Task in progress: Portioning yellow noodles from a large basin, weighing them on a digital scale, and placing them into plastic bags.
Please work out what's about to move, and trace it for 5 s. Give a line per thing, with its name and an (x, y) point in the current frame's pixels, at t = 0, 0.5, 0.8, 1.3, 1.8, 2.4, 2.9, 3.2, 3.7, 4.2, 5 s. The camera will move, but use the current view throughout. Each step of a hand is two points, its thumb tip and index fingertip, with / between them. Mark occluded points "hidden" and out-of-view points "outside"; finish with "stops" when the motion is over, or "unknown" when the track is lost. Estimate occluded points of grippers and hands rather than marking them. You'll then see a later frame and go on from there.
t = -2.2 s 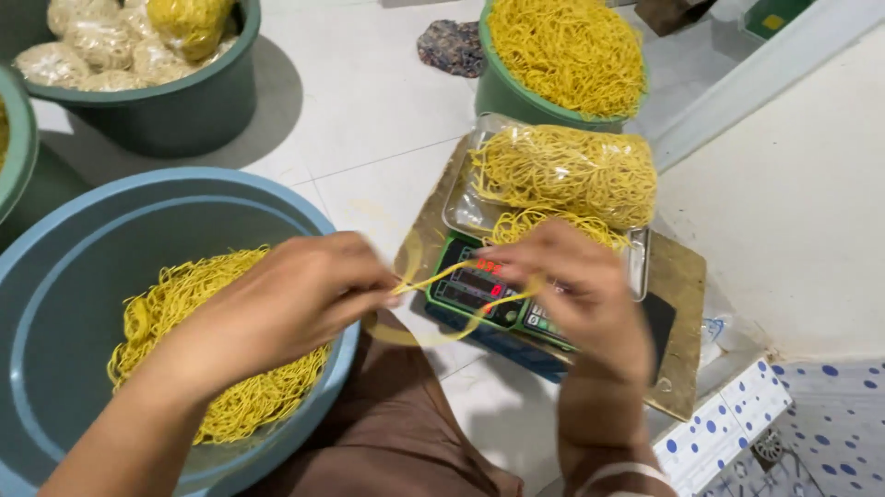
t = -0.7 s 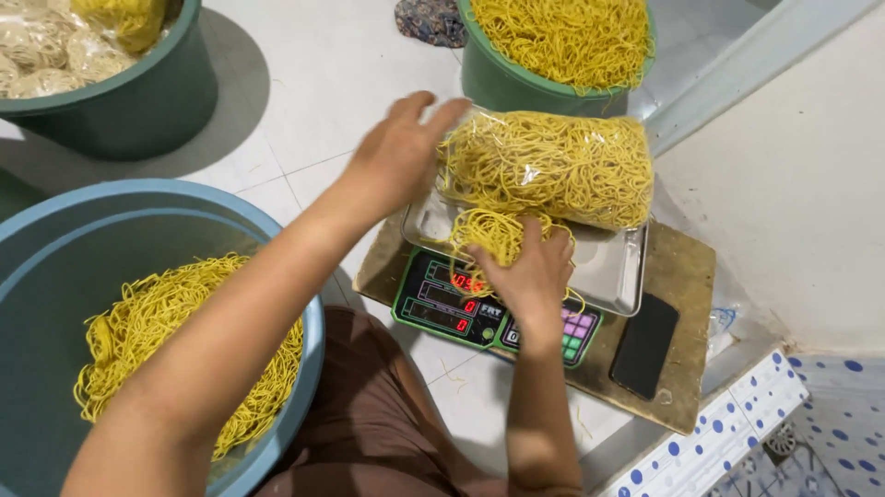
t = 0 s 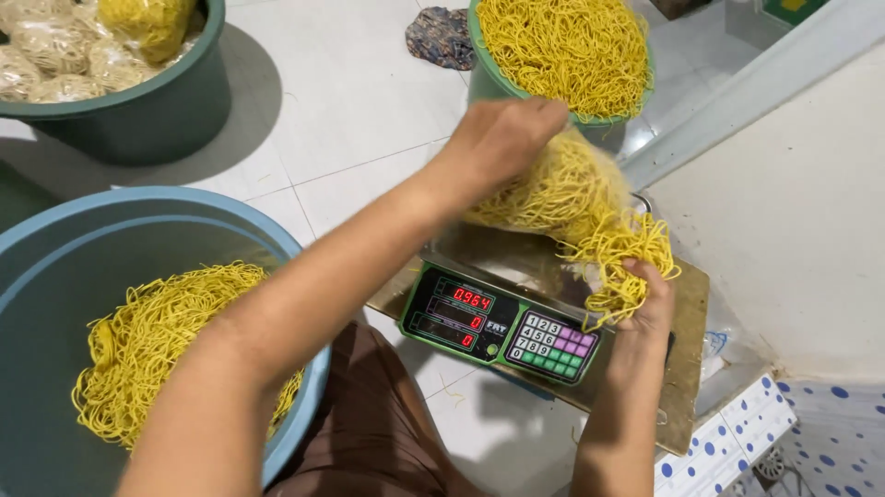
clear plastic bag of yellow noodles: (550, 186) (210, 346) (194, 411) (193, 448) (246, 400) (215, 433) (199, 443) (186, 447) (202, 422) (217, 402) (209, 428)
handful of loose yellow noodles: (622, 260) (599, 227) (393, 276) (146, 455) hidden hidden hidden hidden hidden hidden hidden
left hand: (541, 121)/(546, 117) (205, 185)/(200, 188) (158, 350)/(168, 348) (151, 388)/(168, 379) (225, 385)/(233, 384) (177, 397)/(187, 389) (147, 423)/(119, 400) outside/(123, 452) outside/(145, 433) (202, 451)/(213, 422) (157, 487)/(155, 422)
right hand: (635, 266)/(630, 256) (605, 227)/(595, 200) (403, 273)/(397, 240) (212, 433)/(200, 419) (259, 403)/(251, 392) (208, 410)/(213, 365) (231, 410)/(216, 391) (227, 419)/(213, 392) (212, 451)/(222, 451) (204, 439)/(210, 442) (257, 436)/(240, 447)

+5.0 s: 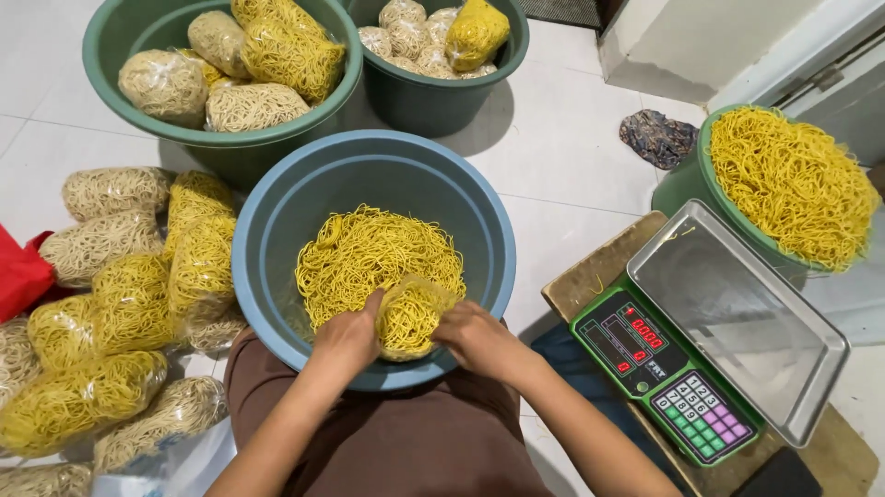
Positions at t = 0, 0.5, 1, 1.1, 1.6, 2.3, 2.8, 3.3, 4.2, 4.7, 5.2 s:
clear plastic bag of yellow noodles: (411, 319) (404, 313) (385, 312) (381, 312) (392, 308) (408, 312) (404, 324) (400, 324) (502, 400) (501, 396) (511, 405)
left hand: (369, 336)/(380, 294) (406, 330)/(421, 328) (400, 337)/(393, 333) (399, 335)/(392, 332) (407, 330)/(395, 331) (410, 329)/(414, 321) (386, 277)/(402, 272) (349, 320)/(352, 323) (499, 410)/(469, 381) (508, 371)/(490, 393) (510, 434)/(532, 370)
right hand: (449, 342)/(434, 343) (447, 324)/(445, 331) (414, 324)/(408, 319) (409, 322)/(407, 315) (417, 320)/(415, 319) (462, 326)/(440, 311) (452, 349)/(426, 337) (448, 331)/(448, 329) (573, 406)/(578, 431) (506, 407)/(529, 352) (506, 415)/(504, 418)

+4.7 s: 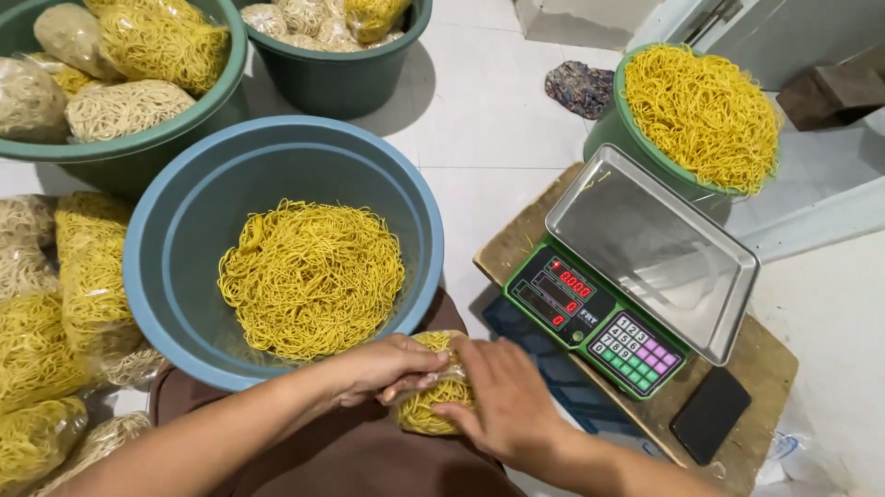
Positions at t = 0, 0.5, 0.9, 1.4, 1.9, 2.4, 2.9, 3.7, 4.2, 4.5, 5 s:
clear plastic bag of yellow noodles: (437, 387) (450, 393) (438, 384) (443, 385) (447, 379) (457, 373) (460, 369) (448, 357) (430, 355) (433, 366) (437, 355)
left hand: (444, 359)/(427, 385) (448, 424)/(460, 356) (428, 399)/(422, 398) (437, 383)/(427, 396) (439, 394)/(437, 386) (462, 377)/(447, 362) (448, 372)/(445, 371) (443, 362)/(424, 346) (423, 342)/(409, 295) (442, 347)/(452, 343) (463, 327)/(472, 327)
right hand: (439, 398)/(459, 337) (452, 402)/(451, 405) (461, 427)/(467, 403) (454, 391)/(467, 405) (465, 391)/(463, 386) (468, 374)/(468, 381) (484, 372)/(476, 345) (453, 348)/(447, 343) (458, 340)/(447, 331) (470, 337)/(459, 330) (485, 285)/(465, 307)

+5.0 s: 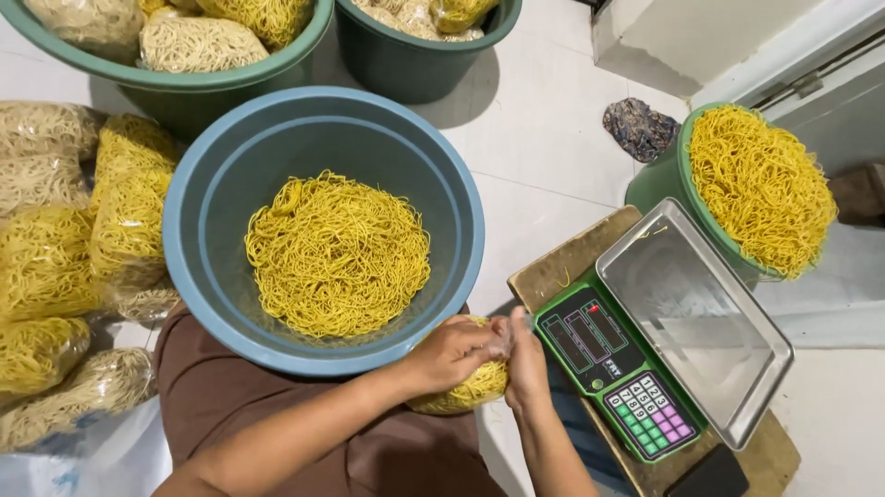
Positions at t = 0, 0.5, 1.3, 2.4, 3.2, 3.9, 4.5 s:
clear plastic bag of yellow noodles: (459, 373) (462, 374) (464, 382) (472, 389) (472, 384) (474, 376) (470, 375)
left hand: (497, 354)/(504, 356) (472, 338)/(494, 305) (494, 350)/(508, 350) (482, 369)/(482, 373) (478, 364)/(483, 362) (488, 362)/(475, 370) (463, 349)/(446, 352)
right hand: (521, 313)/(493, 329) (509, 331)/(500, 334) (506, 361)/(510, 365) (496, 353)/(492, 353) (487, 380)/(481, 367) (475, 382)/(493, 366) (495, 395)/(501, 418)

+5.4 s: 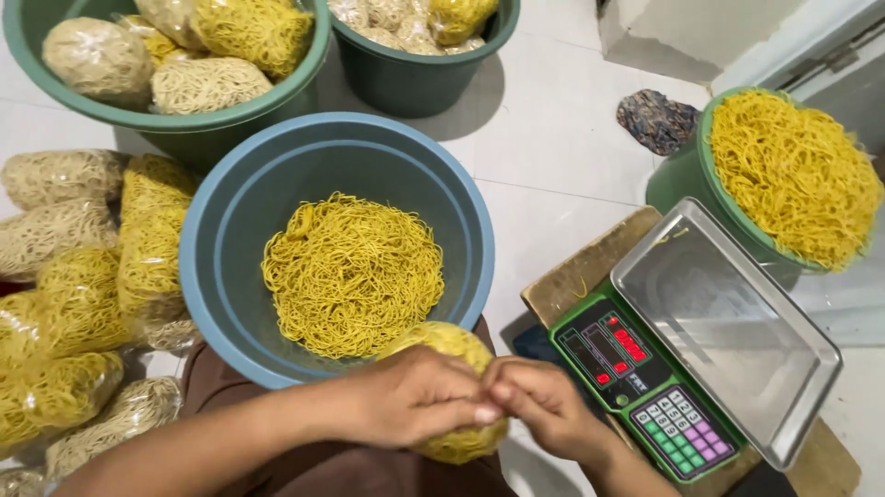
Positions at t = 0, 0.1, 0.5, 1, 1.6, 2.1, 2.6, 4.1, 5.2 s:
clear plastic bag of yellow noodles: (445, 393) (415, 392) (362, 401) (351, 404) (356, 414) (367, 434) (352, 432) (364, 428) (366, 432)
left hand: (481, 416)/(450, 431) (445, 418)/(415, 428) (347, 426)/(321, 439) (355, 386)/(345, 390) (341, 428)/(347, 418) (371, 443)/(390, 400) (367, 415)/(358, 414) (366, 446)/(372, 427) (373, 418)/(358, 432)
right hand: (494, 388)/(502, 415) (455, 389)/(465, 412) (394, 412)/(414, 428) (380, 407)/(389, 418) (386, 409)/(401, 431) (382, 411)/(393, 428) (366, 445)/(358, 392) (386, 430)/(371, 422) (359, 437)/(389, 418)

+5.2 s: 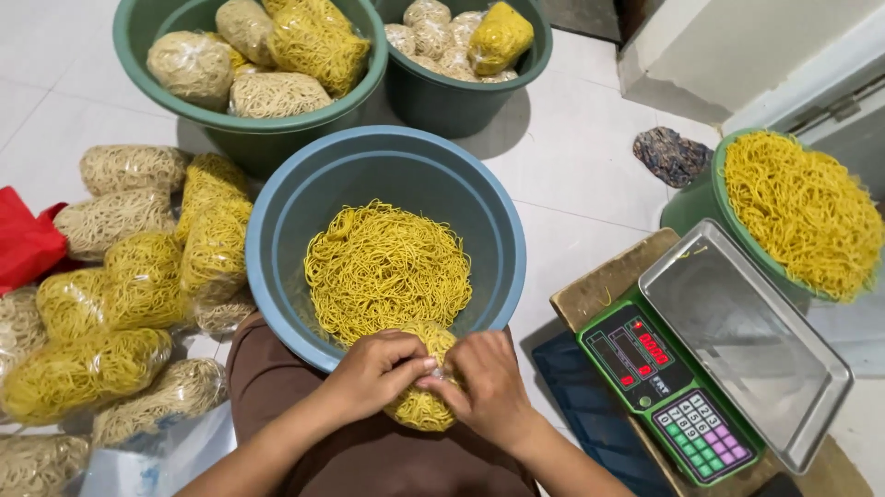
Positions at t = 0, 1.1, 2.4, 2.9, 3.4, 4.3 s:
clear plastic bag of yellow noodles: (423, 377) (425, 342) hidden hidden hidden hidden
left hand: (428, 367)/(414, 379) (416, 401)/(377, 310) unknown
right hand: (418, 379)/(445, 364) (482, 319)/(452, 303) (733, 492)/outside (721, 477)/outside (717, 477)/outside (456, 308)/(453, 298)

